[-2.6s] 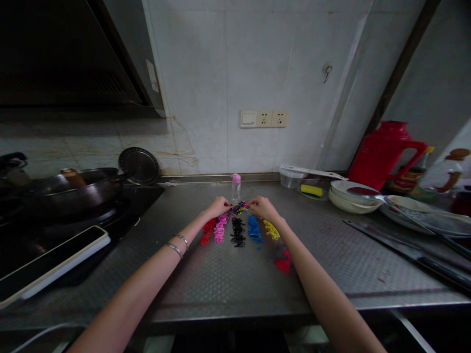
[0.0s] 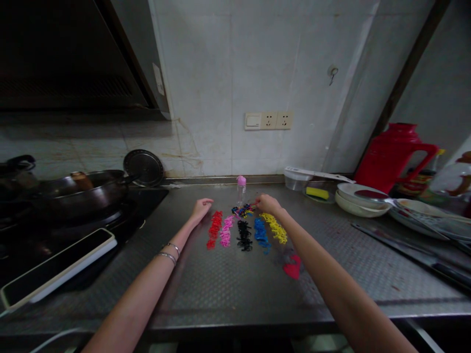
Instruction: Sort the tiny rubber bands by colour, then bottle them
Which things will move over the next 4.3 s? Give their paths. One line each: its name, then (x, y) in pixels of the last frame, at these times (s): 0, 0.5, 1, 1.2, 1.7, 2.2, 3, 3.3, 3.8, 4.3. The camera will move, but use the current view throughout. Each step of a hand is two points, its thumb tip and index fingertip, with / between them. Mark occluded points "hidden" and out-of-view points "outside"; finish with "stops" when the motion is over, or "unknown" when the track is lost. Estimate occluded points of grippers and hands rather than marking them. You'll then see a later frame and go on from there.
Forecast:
left hand: (210, 206)/(214, 202) (209, 205)/(213, 202) (208, 205)/(212, 202) (209, 205)/(212, 202) (213, 205)/(216, 205) (237, 216)/(241, 217) (234, 209)/(236, 211) (228, 215)/(231, 217) (225, 211)/(228, 213) (229, 212)/(233, 213)
right hand: (257, 205)/(256, 205) (239, 209)/(239, 210) (227, 213)/(225, 210) (240, 211)/(239, 209) (270, 212)/(268, 211) (270, 213)/(267, 213) (271, 213)/(267, 212) (268, 212)/(265, 212) (239, 214)/(239, 213) (241, 211)/(241, 212)

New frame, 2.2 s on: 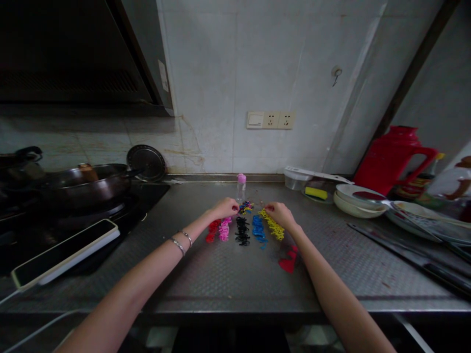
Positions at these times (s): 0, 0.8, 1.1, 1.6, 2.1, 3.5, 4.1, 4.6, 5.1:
tiny yellow rubber band: hidden hidden hidden hidden hidden (230, 200) (245, 203) (268, 212) hidden
left hand: (236, 212)/(239, 213) (233, 206)/(235, 208) (227, 210)/(230, 213) (224, 207)/(228, 209) (228, 209)/(232, 209) (228, 198)/(227, 202) (243, 205)/(244, 207) (266, 212)/(268, 214) (231, 193)/(228, 200)
right hand: (268, 211)/(266, 210) (269, 210)/(266, 209) (266, 209)/(263, 209) (238, 210)/(238, 210) (240, 208)/(240, 208) (234, 209)/(233, 210) (270, 203)/(269, 204) (277, 205)/(276, 206) (271, 204)/(270, 205)

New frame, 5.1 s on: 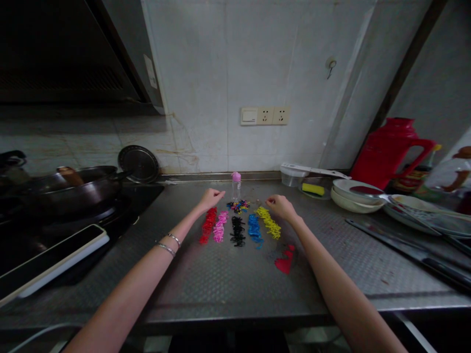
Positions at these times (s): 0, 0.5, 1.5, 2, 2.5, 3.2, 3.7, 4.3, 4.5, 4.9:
left hand: (225, 193)/(224, 201) (205, 197)/(207, 204) (215, 202)/(216, 205) (235, 214)/(238, 214) (235, 213)/(238, 214) (235, 215)/(238, 216) (219, 205)/(220, 206) stops
right hand: (267, 203)/(267, 204) (248, 211)/(247, 211) (256, 213)/(254, 213) (256, 211)/(254, 212) (256, 211)/(254, 212) (256, 211)/(254, 212) (247, 212)/(245, 212) (244, 211)/(243, 212) (245, 208)/(245, 210) (249, 208)/(252, 209)

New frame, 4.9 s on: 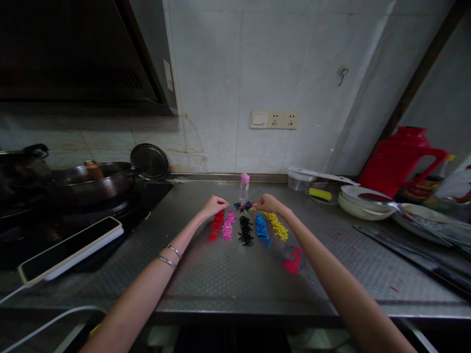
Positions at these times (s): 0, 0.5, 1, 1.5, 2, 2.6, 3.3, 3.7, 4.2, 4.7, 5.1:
tiny yellow rubber band: (253, 206) (251, 203) (258, 204) (267, 207) hidden hidden hidden hidden hidden hidden hidden
left hand: (229, 206)/(230, 208) (249, 206)/(248, 206) (256, 208)/(257, 207) (249, 202)/(248, 204) (244, 203)/(244, 203) (247, 213)/(251, 212) (258, 212)/(260, 214) (242, 201)/(242, 206) (219, 198)/(220, 202) stops
right hand: (257, 208)/(259, 210) (255, 203)/(253, 205) (260, 204)/(259, 206) (271, 209)/(270, 211) (278, 212)/(275, 213) (275, 208)/(273, 209) (273, 208)/(273, 210) (268, 210)/(265, 209) (268, 213)/(265, 214) (253, 210)/(250, 211) (248, 212)/(248, 213)

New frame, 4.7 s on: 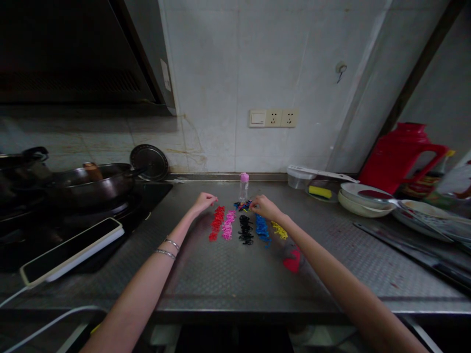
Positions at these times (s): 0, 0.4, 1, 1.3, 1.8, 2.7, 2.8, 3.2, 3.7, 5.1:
tiny black rubber band: hidden hidden hidden hidden (238, 203) (245, 212) hidden hidden hidden hidden
left hand: (217, 199)/(218, 203) (219, 201)/(220, 205) (220, 201)/(220, 205) (230, 202)/(230, 203) (237, 205)/(237, 209) (242, 213)/(245, 214) (239, 209)/(243, 210) (238, 208)/(240, 209) (236, 206)/(238, 209) (221, 203)/(222, 204)
right hand: (252, 209)/(250, 210) (248, 211)/(248, 212) (265, 203)/(264, 205) (256, 201)/(255, 202) (244, 203)/(244, 204) (274, 205)/(271, 205) (274, 205)/(271, 204) (273, 206)/(270, 206) (272, 207)/(268, 207) (256, 209)/(253, 209)

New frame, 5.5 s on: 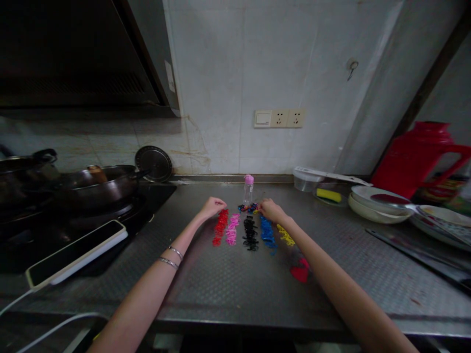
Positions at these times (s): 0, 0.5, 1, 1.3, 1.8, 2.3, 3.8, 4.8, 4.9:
tiny yellow rubber band: (258, 208) (263, 203) (276, 207) hidden hidden hidden hidden hidden hidden
tiny yellow rubber band: hidden hidden hidden hidden (261, 212) (270, 202) hidden hidden hidden
left hand: (225, 206)/(227, 207) (227, 205)/(228, 205) (240, 208)/(241, 208) (253, 213)/(255, 212) (258, 213)/(259, 213) (265, 202)/(266, 203) (231, 202)/(230, 203) (259, 210)/(260, 210) (260, 211)/(261, 211)
right hand: (261, 209)/(260, 212) (269, 203)/(266, 204) (279, 208)/(278, 210) (282, 208)/(278, 208) (282, 207)/(277, 207) (284, 206)/(279, 206) (267, 210)/(266, 211) (283, 208)/(280, 208) (283, 208)/(280, 208)

